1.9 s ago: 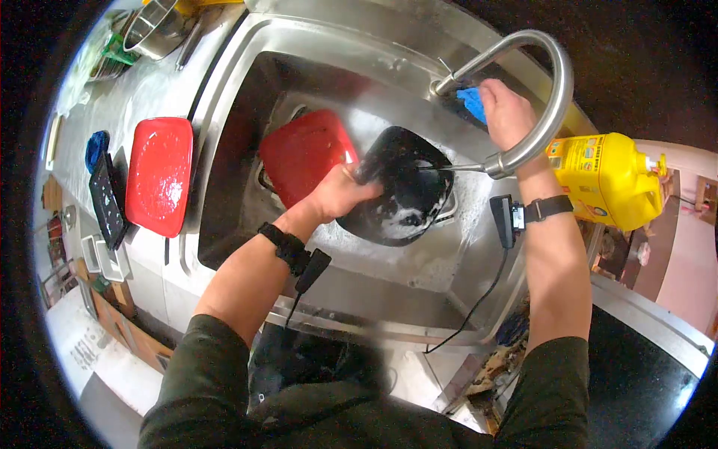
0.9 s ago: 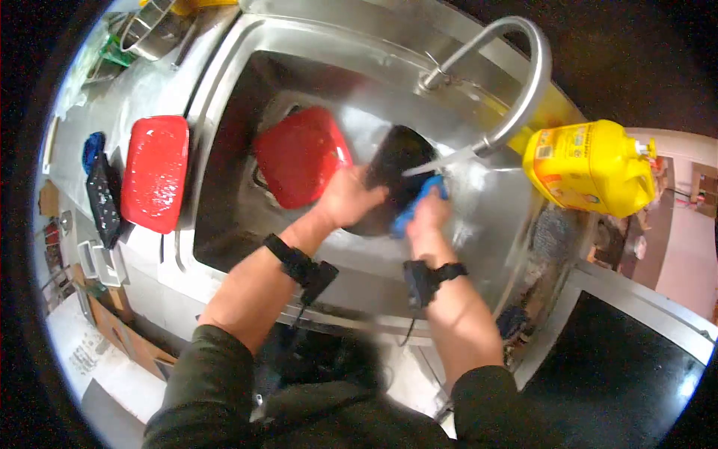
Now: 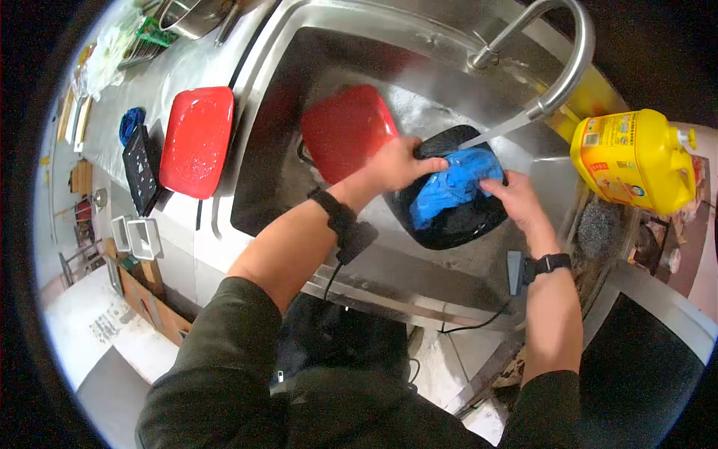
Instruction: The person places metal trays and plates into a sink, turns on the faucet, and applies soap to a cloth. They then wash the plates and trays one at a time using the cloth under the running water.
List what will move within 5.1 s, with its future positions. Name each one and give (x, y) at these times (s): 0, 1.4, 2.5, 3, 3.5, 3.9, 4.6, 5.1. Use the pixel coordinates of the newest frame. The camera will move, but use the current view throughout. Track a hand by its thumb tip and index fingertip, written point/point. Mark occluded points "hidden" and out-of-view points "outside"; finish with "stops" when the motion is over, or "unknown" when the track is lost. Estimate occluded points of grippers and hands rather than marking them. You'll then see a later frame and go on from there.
square red plate with black underside: (451, 189) (485, 144) (471, 155) (449, 174) (415, 162) (409, 156) (445, 170) (405, 187)
blue dishcloth: (454, 185) (428, 177) (408, 173) (392, 131) (393, 188) (353, 163) (357, 142) (427, 139)
left hand: (440, 171)/(424, 160) (435, 160)/(433, 172) (424, 169)/(412, 180) (412, 152)/(402, 145) (394, 153)/(407, 166) (370, 155)/(374, 151) (381, 149)/(378, 165) (444, 158)/(431, 127)
right hand: (482, 182)/(487, 180) (469, 186)/(483, 174) (469, 179)/(488, 164) (490, 178)/(491, 160) (436, 204)/(442, 193) (422, 211)/(427, 189) (487, 186)/(487, 178) (446, 200)/(447, 194)

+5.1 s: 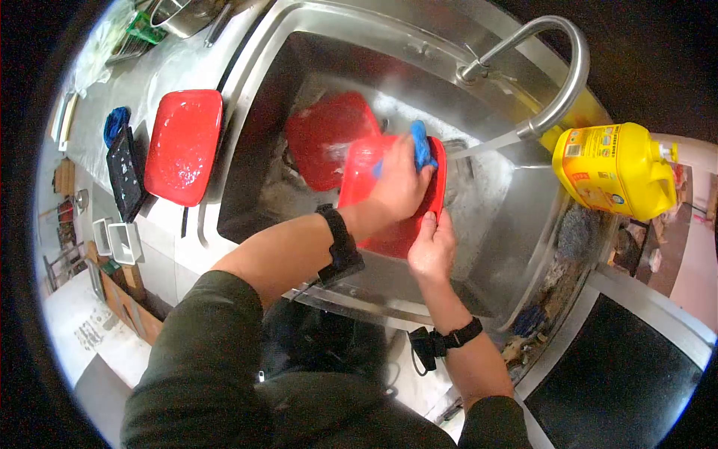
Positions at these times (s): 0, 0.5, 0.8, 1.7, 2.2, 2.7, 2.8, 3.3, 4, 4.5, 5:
square red plate with black underside: (393, 196) (422, 150) (423, 192) (416, 157) (386, 169) (386, 177) (387, 178) (391, 206) (412, 207) (416, 265) (405, 286)
blue dishcloth: (415, 149) (436, 186) (413, 159) (403, 144) (368, 153) (371, 160) (372, 162) (384, 177) (424, 220) (414, 159) (347, 169)
left hand: (431, 169)/(419, 138) (445, 211)/(459, 180) (417, 180)/(419, 145) (393, 173)/(344, 105) (357, 165)/(341, 148) (359, 173)/(344, 153) (360, 173)/(346, 153) (368, 187)/(356, 145) (432, 229)/(411, 185) (398, 133)/(388, 98) (366, 160)/(343, 142)
right hand: (433, 210)/(432, 204) (478, 178)/(463, 173) (463, 213)/(456, 207) (468, 174)/(461, 171) (437, 133)/(438, 139) (517, 69)/(507, 70) (516, 64)/(506, 64) (448, 191)/(433, 192) (463, 228)/(460, 219) (447, 289)/(451, 265) (454, 318)/(453, 280)

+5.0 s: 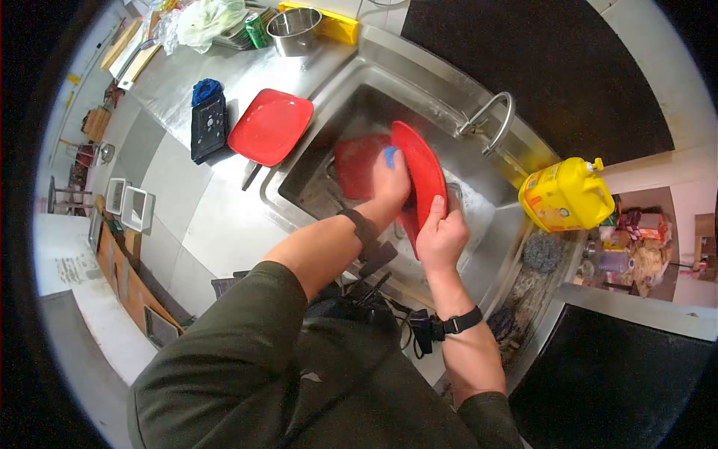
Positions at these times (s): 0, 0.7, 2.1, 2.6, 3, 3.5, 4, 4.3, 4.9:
square red plate with black underside: (420, 183) (360, 127) (374, 122) (388, 116) (397, 107) (326, 108) (275, 124) stops
blue dishcloth: (390, 157) (373, 154) hidden hidden (380, 154) (359, 202) (331, 205) (333, 204) (358, 196)
square red plate with black underside: (361, 165) (361, 165) (361, 165) (361, 165) (361, 165) (361, 165) (361, 165) (361, 165) (383, 169)
left hand: (403, 151)/(390, 145) (370, 137)/(367, 133) (375, 114)/(391, 122) (385, 109)/(396, 118) (371, 129)/(373, 142) (363, 173)/(367, 171) (340, 179)/(342, 185) (341, 182)/(337, 189) (367, 176)/(358, 184)
right hand: (440, 198)/(440, 188) (374, 164)/(389, 147) (406, 153)/(420, 148) (428, 149)/(440, 145) (444, 154)/(459, 145) (358, 99)/(348, 105) (333, 132)/(332, 135) (405, 186)/(406, 195) (411, 177)/(414, 184)

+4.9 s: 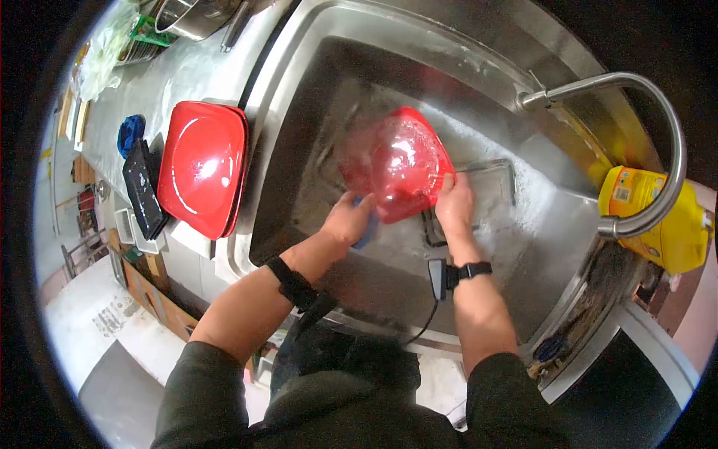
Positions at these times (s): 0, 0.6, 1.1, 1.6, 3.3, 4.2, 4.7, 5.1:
blue dishcloth: (365, 223) (421, 166) (437, 180) (469, 218) (467, 197) (475, 201) (548, 230) (501, 219)
square red plate with black underside: (397, 165) (402, 171) (399, 181) (444, 211) (454, 220) (483, 208) (501, 208) (463, 200)
left hand: (372, 195)/(363, 197) (420, 176)/(413, 145) (423, 188)/(417, 158) (419, 210)/(415, 213) (426, 217)/(424, 210) (458, 193)/(459, 193) (452, 209)/(446, 207) (448, 207)/(450, 194)
right hand: (443, 174)/(449, 179) (439, 196)/(436, 193) (429, 215)/(424, 211) (476, 230)/(494, 215) (461, 198)/(465, 188) (465, 213)/(476, 194) (537, 230)/(538, 214) (493, 226)/(503, 215)

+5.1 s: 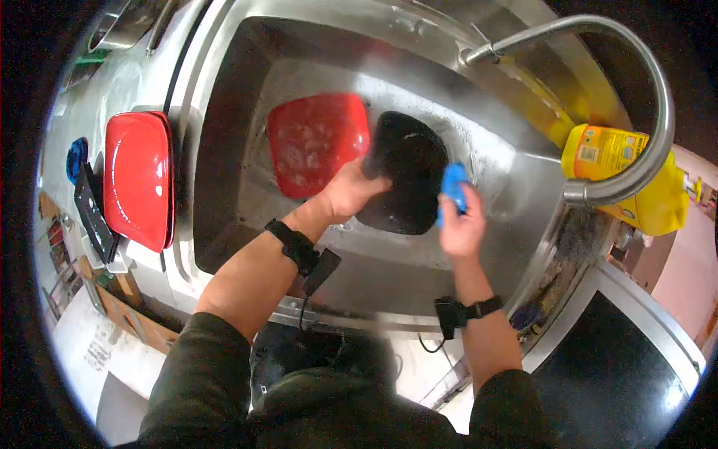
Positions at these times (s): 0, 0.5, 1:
square red plate with black underside: (402, 173) (408, 187) (411, 161)
left hand: (391, 181)/(394, 167) (398, 206)/(401, 183) (399, 193)/(409, 169)
right hand: (445, 196)/(455, 184) (446, 167)/(442, 168) (457, 178)/(452, 168)

